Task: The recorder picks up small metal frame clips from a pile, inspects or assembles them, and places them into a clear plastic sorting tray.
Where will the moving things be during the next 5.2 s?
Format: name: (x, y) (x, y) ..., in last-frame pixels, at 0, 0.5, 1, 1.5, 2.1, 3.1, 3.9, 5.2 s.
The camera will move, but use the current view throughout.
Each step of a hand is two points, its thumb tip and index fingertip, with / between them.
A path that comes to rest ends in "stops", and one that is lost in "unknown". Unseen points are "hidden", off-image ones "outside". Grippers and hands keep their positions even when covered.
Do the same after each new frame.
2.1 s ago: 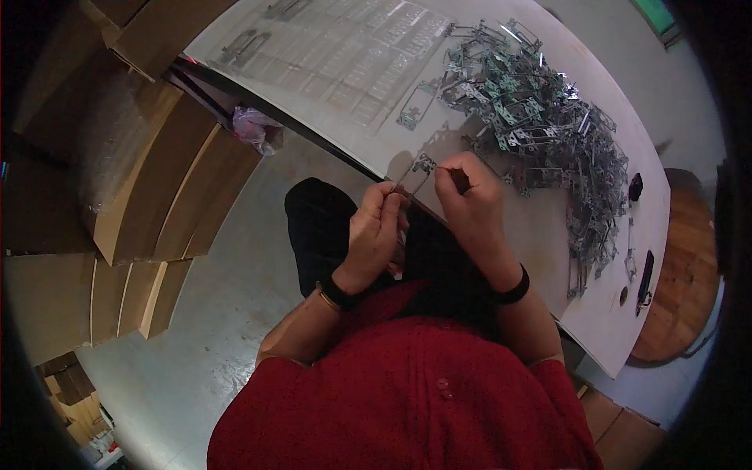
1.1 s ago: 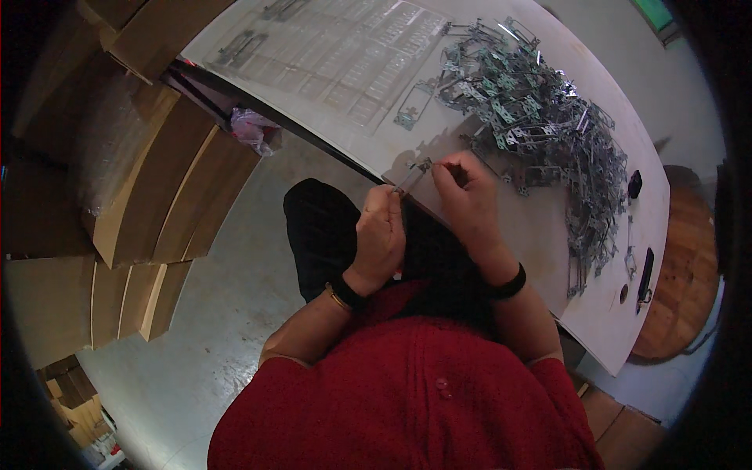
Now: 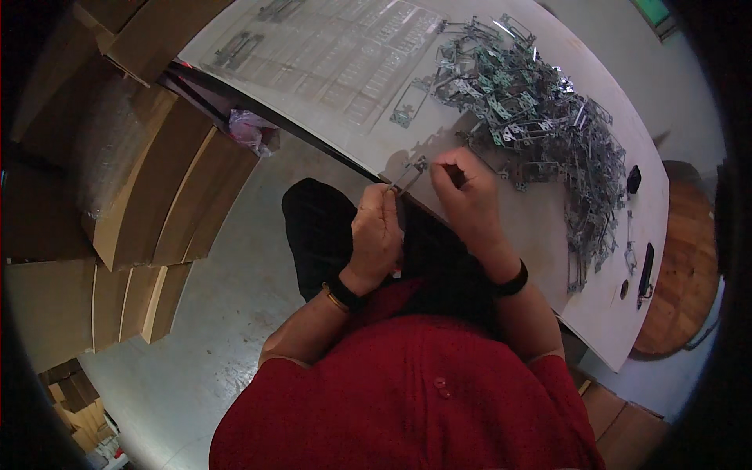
metal frame clip: (408, 176) (400, 173) (404, 174) (401, 173) (403, 174) (408, 173) (418, 164) (428, 124)
thin metal pin tool: (431, 163) (438, 166) (435, 165) (435, 168) (433, 169) (433, 166) (464, 164) (476, 166)
left hand: (389, 192)/(392, 194) (382, 186)/(393, 192) (386, 189)/(397, 195) (379, 189)/(390, 193) (382, 194)/(392, 197) (384, 193)/(393, 197) (407, 166)/(417, 171) (430, 130)/(417, 116)
right hand: (435, 167)/(439, 167) (443, 172)/(445, 170) (443, 170)/(445, 169) (442, 176)/(442, 173) (437, 177)/(440, 171) (436, 179)/(438, 174) (464, 170)/(467, 167) (479, 173)/(481, 171)

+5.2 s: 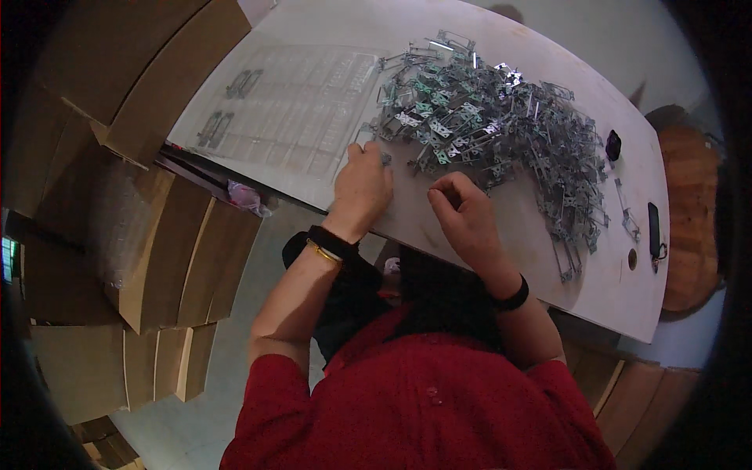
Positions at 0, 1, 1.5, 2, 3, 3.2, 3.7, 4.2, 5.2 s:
metal frame clip: (383, 161) (355, 209) (351, 223) (357, 228) stops
thin metal pin tool: (430, 188) (405, 198) (383, 205) stops
left hand: (386, 166)/(371, 157) (330, 208)/(329, 211) (333, 231)/(330, 240) (341, 238)/(337, 248) stops
right hand: (433, 194)/(436, 192) (414, 204)/(419, 201) (395, 206)/(399, 202) (386, 212)/(389, 211) (396, 219)/(392, 213) stops

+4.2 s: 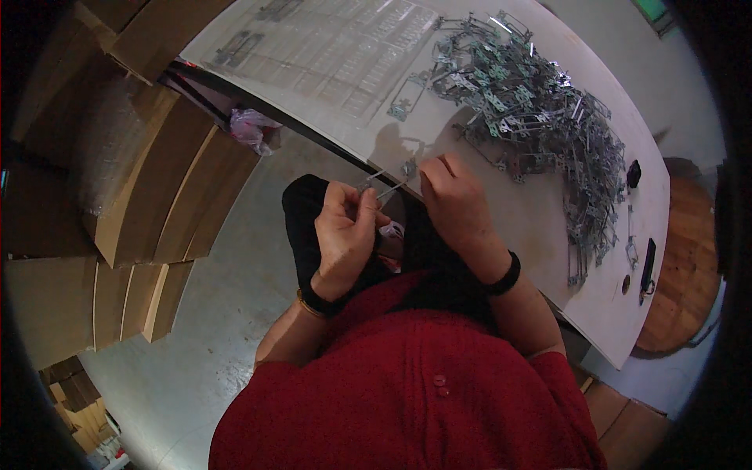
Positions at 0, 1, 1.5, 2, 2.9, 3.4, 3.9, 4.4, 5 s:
right hand: (430, 179)/(429, 175) (433, 179)/(431, 174) (431, 178)/(430, 173) (430, 180)/(428, 174) (429, 170)/(430, 166) (428, 163)/(430, 161) (429, 166)/(429, 162) (420, 170)/(422, 167) (426, 175)/(429, 171)

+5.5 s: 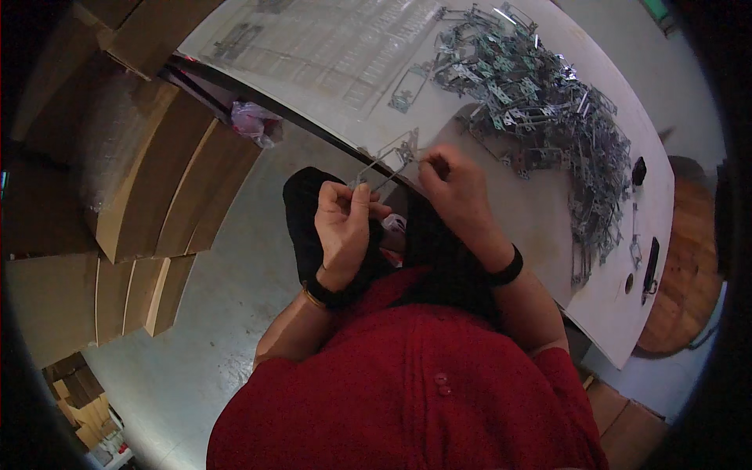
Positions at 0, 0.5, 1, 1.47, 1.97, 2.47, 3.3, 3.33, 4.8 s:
metal frame clip: (387, 161) (388, 162) (387, 164) (389, 161) (389, 161) (387, 162) (410, 128) (411, 129) (421, 150)
thin metal pin tool: (418, 160) (414, 162) (414, 168) (421, 162) (418, 161) (419, 161) (454, 149) (456, 150) (477, 146)
left hand: (365, 185)/(358, 195) (367, 189)/(360, 196) (365, 187)/(360, 196) (366, 186)/(360, 196) (366, 185)/(360, 195) (364, 185)/(358, 194) (399, 135)/(386, 145) (400, 136)/(385, 144) (406, 156)/(403, 144)
right hand: (425, 167)/(428, 165) (420, 166)/(422, 164) (422, 171)/(423, 168) (429, 166)/(431, 164) (426, 166)/(429, 163) (428, 167)/(430, 163) (460, 154)/(463, 151) (460, 154)/(463, 152) (491, 154)/(491, 152)

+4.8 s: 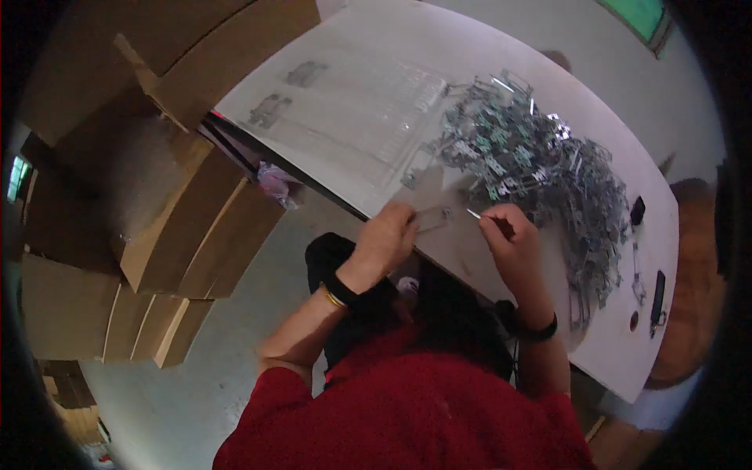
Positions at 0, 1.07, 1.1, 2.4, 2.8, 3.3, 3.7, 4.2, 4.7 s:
metal frame clip: (428, 220) (259, 94) (262, 93) (269, 93) (268, 95) (270, 103) (270, 101) (272, 99) (264, 105)
left hand: (415, 225)/(412, 215) (255, 103)/(253, 106) (257, 103)/(255, 106) (258, 106)/(259, 114) (257, 107)/(254, 109) (259, 108)/(256, 111) (253, 104)/(252, 103) (258, 103)/(254, 108) (249, 106)/(247, 109)
right hand: (485, 220)/(487, 219) (482, 261)/(484, 263) stops

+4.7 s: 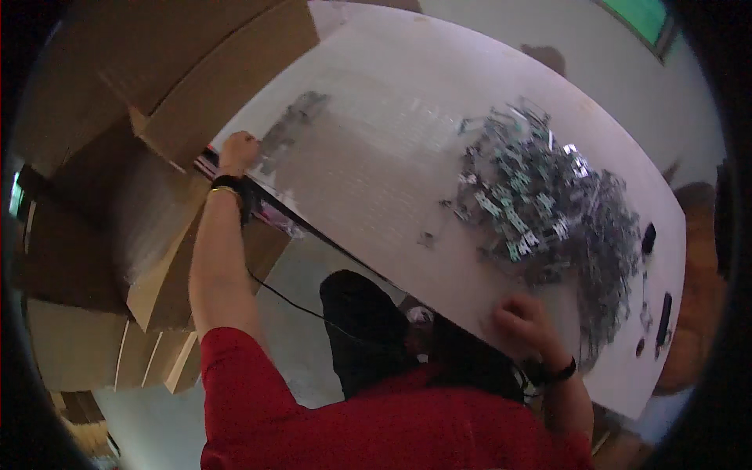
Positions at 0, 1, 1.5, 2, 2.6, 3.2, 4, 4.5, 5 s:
metal frame clip: (435, 226) (431, 218) (432, 254) (442, 283) (445, 307) stops
thin metal pin tool: hidden hidden (483, 314) (479, 300) (474, 296) (471, 291) (467, 294) stops
left hand: (251, 139)/(250, 141) (432, 254)/(429, 243) (440, 304)/(436, 274) (428, 308)/(437, 294) (426, 311)/(423, 315) (433, 313)/(433, 305) stops
right hand: (500, 315)/(499, 317) (493, 314)/(491, 315) (495, 319)/(492, 320) (489, 309)/(490, 308) (480, 305)/(485, 300) (476, 298)/(481, 291) (472, 300)/(477, 296) stops

